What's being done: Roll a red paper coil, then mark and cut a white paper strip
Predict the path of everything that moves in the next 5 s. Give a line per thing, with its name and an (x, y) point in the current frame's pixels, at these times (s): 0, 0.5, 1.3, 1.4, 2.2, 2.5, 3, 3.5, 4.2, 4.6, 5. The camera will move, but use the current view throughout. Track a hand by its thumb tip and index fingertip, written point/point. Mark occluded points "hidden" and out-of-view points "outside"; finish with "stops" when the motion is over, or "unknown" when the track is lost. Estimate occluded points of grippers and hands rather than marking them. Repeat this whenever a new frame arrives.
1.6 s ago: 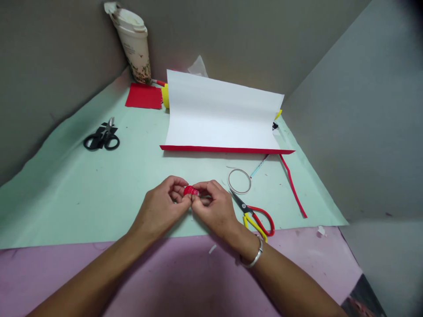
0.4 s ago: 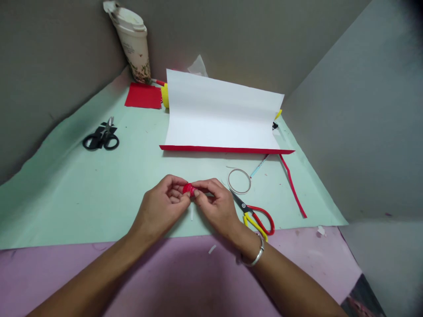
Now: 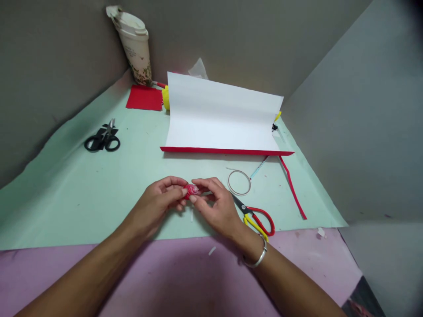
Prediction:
right hand: (192, 198)/(189, 183) (187, 200)/(188, 182) (187, 199)/(188, 184) (188, 198)/(189, 183) (193, 192)/(193, 181) (192, 194)/(193, 181) (195, 188)/(192, 181) (193, 191)/(195, 184) (198, 191)/(196, 181) (194, 193)/(195, 184) (193, 196)/(194, 185)

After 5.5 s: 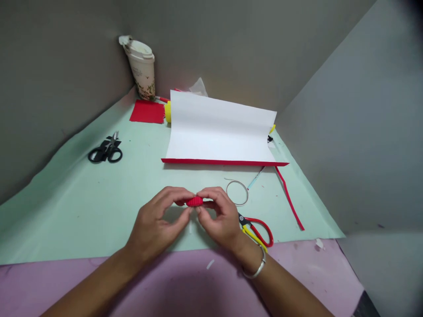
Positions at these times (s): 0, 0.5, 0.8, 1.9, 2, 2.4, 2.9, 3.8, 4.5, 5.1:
red paper coil: (195, 202) (197, 220) (197, 221) (196, 220) (195, 221) (195, 221) (195, 220) (193, 217) (192, 213) (192, 213)
left hand: (190, 207)/(193, 200) (181, 230)/(199, 224) (185, 229)/(199, 229) (186, 221)/(190, 224) (186, 221)/(189, 225) (185, 222)/(189, 226) (187, 220)/(191, 224) (185, 217)/(192, 217) (182, 214)/(189, 209) (181, 212)/(192, 206)
right hand: (198, 210)/(196, 198) (200, 228)/(204, 218) (201, 228)/(204, 218) (203, 222)/(200, 217) (202, 223)/(199, 219) (200, 222)/(199, 220) (199, 220)/(201, 218) (204, 225)/(199, 214) (204, 220)/(200, 211) (198, 223)/(198, 203)

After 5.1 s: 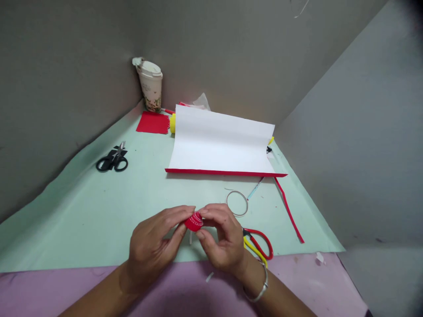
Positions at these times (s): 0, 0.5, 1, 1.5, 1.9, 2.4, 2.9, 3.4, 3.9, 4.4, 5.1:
red paper coil: (194, 222) (199, 207) (196, 211) (195, 209) (197, 209) (195, 210) (196, 211) (196, 212) (198, 212) (197, 211) (195, 213)
left hand: (185, 221)/(195, 215) (192, 201)/(196, 208) (197, 211)/(200, 213) (196, 207)/(197, 212) (198, 211)/(199, 209) (195, 215)/(197, 208) (194, 215)/(198, 206) (194, 215)/(199, 204) (192, 216)/(199, 206) (190, 214)/(193, 205) (187, 217)/(193, 206)
right hand: (200, 232)/(201, 213) (200, 216)/(201, 197) (195, 219)/(194, 207) (199, 215)/(194, 204) (197, 215)/(196, 204) (197, 213)/(196, 206) (198, 215)/(196, 209) (200, 216)/(198, 211) (201, 216)/(200, 212) stops

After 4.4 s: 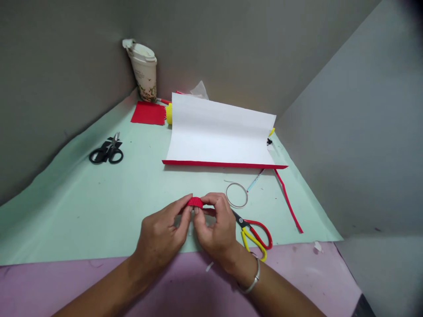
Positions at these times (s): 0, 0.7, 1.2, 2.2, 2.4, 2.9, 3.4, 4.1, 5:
red paper coil: (195, 203) (193, 205) (193, 207) (194, 206) (192, 206) (188, 205) (191, 200) (188, 200) (186, 204)
left hand: (188, 206)/(191, 198) (185, 209)/(191, 198) (184, 211)/(191, 201) (184, 213)/(193, 203) (186, 202)/(189, 198) (191, 200)/(191, 197) (188, 197)/(184, 197) (187, 196)/(182, 193) (186, 198)/(183, 198)
right hand: (201, 209)/(200, 205) (200, 212)/(197, 206) (200, 213)/(200, 206) (196, 219)/(197, 208) (197, 215)/(199, 193) (187, 213)/(186, 196) (188, 209)/(191, 196) (192, 204)/(189, 195) (190, 208)/(187, 201)

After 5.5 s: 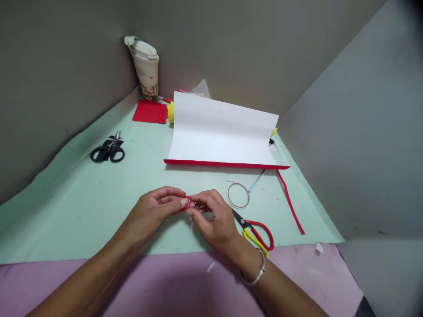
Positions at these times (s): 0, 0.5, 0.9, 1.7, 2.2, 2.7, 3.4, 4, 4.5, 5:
red paper coil: (188, 204) (187, 206) (187, 207) (191, 211) (193, 212) (193, 212) (191, 208) (191, 210) (191, 207) (192, 205)
left hand: (189, 198)/(185, 198) (190, 199)/(186, 200) (191, 200)/(187, 201) (194, 203)/(193, 206) (197, 204)/(193, 207) (194, 205)/(194, 208) (196, 209)/(194, 201) (196, 210)/(193, 205) (198, 209)/(194, 202) (194, 206)/(188, 199)

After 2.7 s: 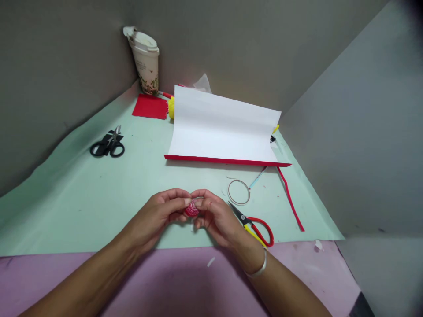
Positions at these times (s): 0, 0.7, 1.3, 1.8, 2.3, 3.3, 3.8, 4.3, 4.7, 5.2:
left hand: (195, 201)/(194, 204) (196, 204)/(194, 196) (196, 205)/(193, 201) (198, 204)/(195, 198) (195, 201)/(189, 195) stops

